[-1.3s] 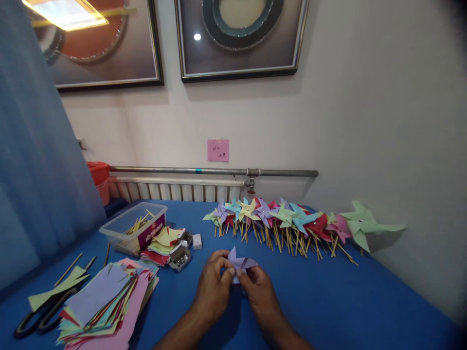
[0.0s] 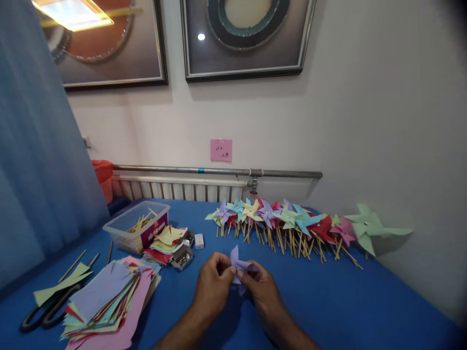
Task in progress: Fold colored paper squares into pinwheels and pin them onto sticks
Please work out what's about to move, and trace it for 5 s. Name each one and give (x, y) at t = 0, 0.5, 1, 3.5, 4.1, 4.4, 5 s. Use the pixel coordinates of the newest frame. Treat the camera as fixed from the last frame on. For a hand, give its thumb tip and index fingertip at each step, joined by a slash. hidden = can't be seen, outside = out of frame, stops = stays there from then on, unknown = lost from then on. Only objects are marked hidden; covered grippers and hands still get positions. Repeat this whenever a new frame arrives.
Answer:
wooden stick: hidden hidden hidden hidden (220, 246) (225, 263) (227, 269)
left hand: (233, 266)/(230, 266) (244, 275)/(235, 263) (241, 275)/(235, 268) (149, 212)/(146, 216) (213, 251)/(217, 255) (218, 265)/(220, 271) (222, 270)/(224, 278)
right hand: (236, 269)/(237, 269) (234, 270)/(235, 270) (234, 273)/(234, 271) (237, 271)/(236, 271) (242, 263)/(243, 265) stops

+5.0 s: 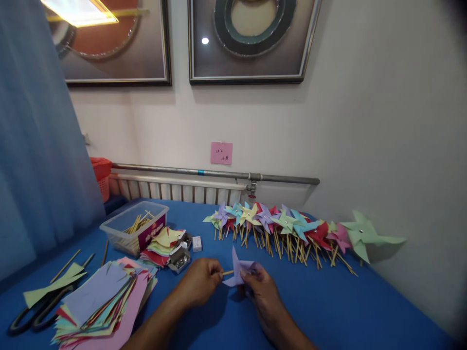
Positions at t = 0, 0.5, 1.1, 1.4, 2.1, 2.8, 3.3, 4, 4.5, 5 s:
purple paper pinwheel: (240, 270) (241, 269) (241, 269) (242, 268) (242, 269) (235, 247) stops
left hand: (220, 275)/(221, 283) (222, 276)/(221, 282) (223, 277)/(222, 281) (224, 278)/(224, 282) (223, 277)/(224, 282) (228, 271)/(224, 274) (234, 268)/(232, 273) (207, 247)/(211, 236) (217, 263)/(226, 257) (216, 258)/(222, 254)
right hand: (239, 267)/(240, 266) (239, 266)/(242, 268) (241, 265)/(241, 263) (241, 265)/(242, 265) (241, 265)/(242, 268) (255, 255)/(251, 255) (225, 278)/(224, 285) (226, 280)/(227, 293) stops

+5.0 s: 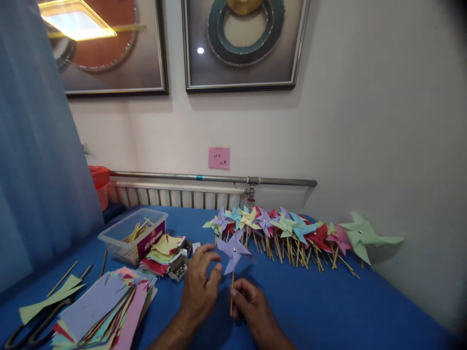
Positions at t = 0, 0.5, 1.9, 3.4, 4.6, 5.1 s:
purple paper pinwheel: (234, 250) (235, 249) (233, 249) (240, 243) (350, 234) (347, 237)
wooden stick: (233, 284) (234, 283) (233, 283) (238, 276) (347, 257) (345, 258)
left hand: (216, 264)/(222, 260) (217, 266)/(224, 261) (222, 270)/(229, 264) (217, 262)/(219, 275) (223, 289)/(224, 300) (224, 290)/(225, 301)
right hand: (229, 286)/(231, 298) (229, 284)/(232, 296) (229, 286)/(232, 297) (235, 275)/(236, 289) (345, 256)/(338, 255) (346, 262)/(338, 263)

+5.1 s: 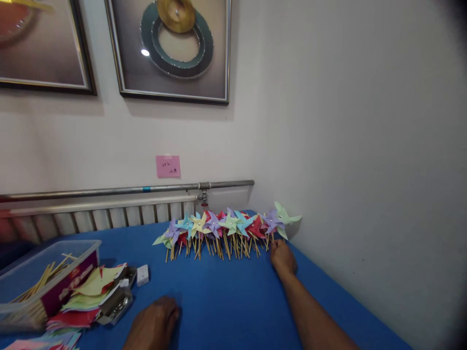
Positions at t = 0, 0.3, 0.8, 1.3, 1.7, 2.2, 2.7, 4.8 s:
purple paper pinwheel: (273, 223) (272, 223) (272, 223) (272, 223) (258, 214) (175, 264) (199, 240) (268, 222)
wooden stick: (273, 240) (273, 241) (272, 240) (274, 241) (264, 234) (186, 291) (203, 265) (269, 241)
left hand: (173, 309)/(175, 320) (173, 309)/(175, 322) (172, 309)/(175, 322) (173, 309)/(174, 324) (174, 304)/(177, 316) (164, 285)/(162, 261) (167, 289)/(172, 274) unknown
right hand: (274, 243)/(269, 245) (273, 242)/(270, 246) (274, 241)/(270, 244) (275, 242)/(271, 244) (264, 236)/(260, 234) (189, 296)/(188, 309) (204, 267)/(203, 276) (154, 333)/(156, 318)

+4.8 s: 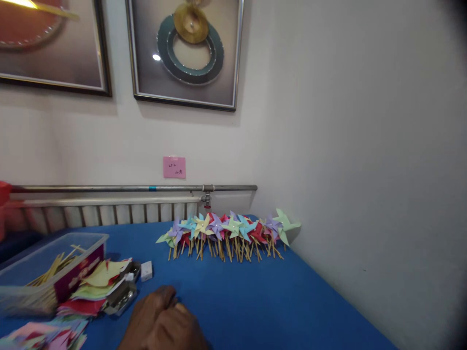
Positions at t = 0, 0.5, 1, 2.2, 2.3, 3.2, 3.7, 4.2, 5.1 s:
pale yellow slit paper square: (107, 272) (107, 272) (107, 272) (114, 263) (112, 260) (187, 273) (184, 281) (180, 284) (179, 283)
right hand: (161, 325)/(162, 311) (180, 282)/(184, 302) (170, 300)/(171, 309) (168, 302)/(172, 313) (168, 303)/(172, 313) (197, 263)/(187, 264) (188, 271)/(184, 265) (184, 274)/(179, 274) (185, 272)/(176, 270)

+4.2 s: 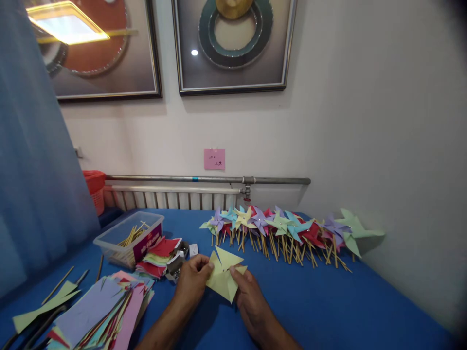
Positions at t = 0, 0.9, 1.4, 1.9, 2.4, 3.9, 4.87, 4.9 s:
left hand: (215, 262)/(212, 268) (213, 259)/(210, 264) (214, 262)/(212, 267) (211, 265)/(214, 270) (217, 270)/(221, 276) (221, 266)/(215, 275) stops
right hand: (229, 264)/(223, 263) (231, 263)/(221, 259) (225, 267)/(218, 263) (224, 270)/(220, 269) (226, 267)/(222, 270) (224, 270)/(221, 271) stops

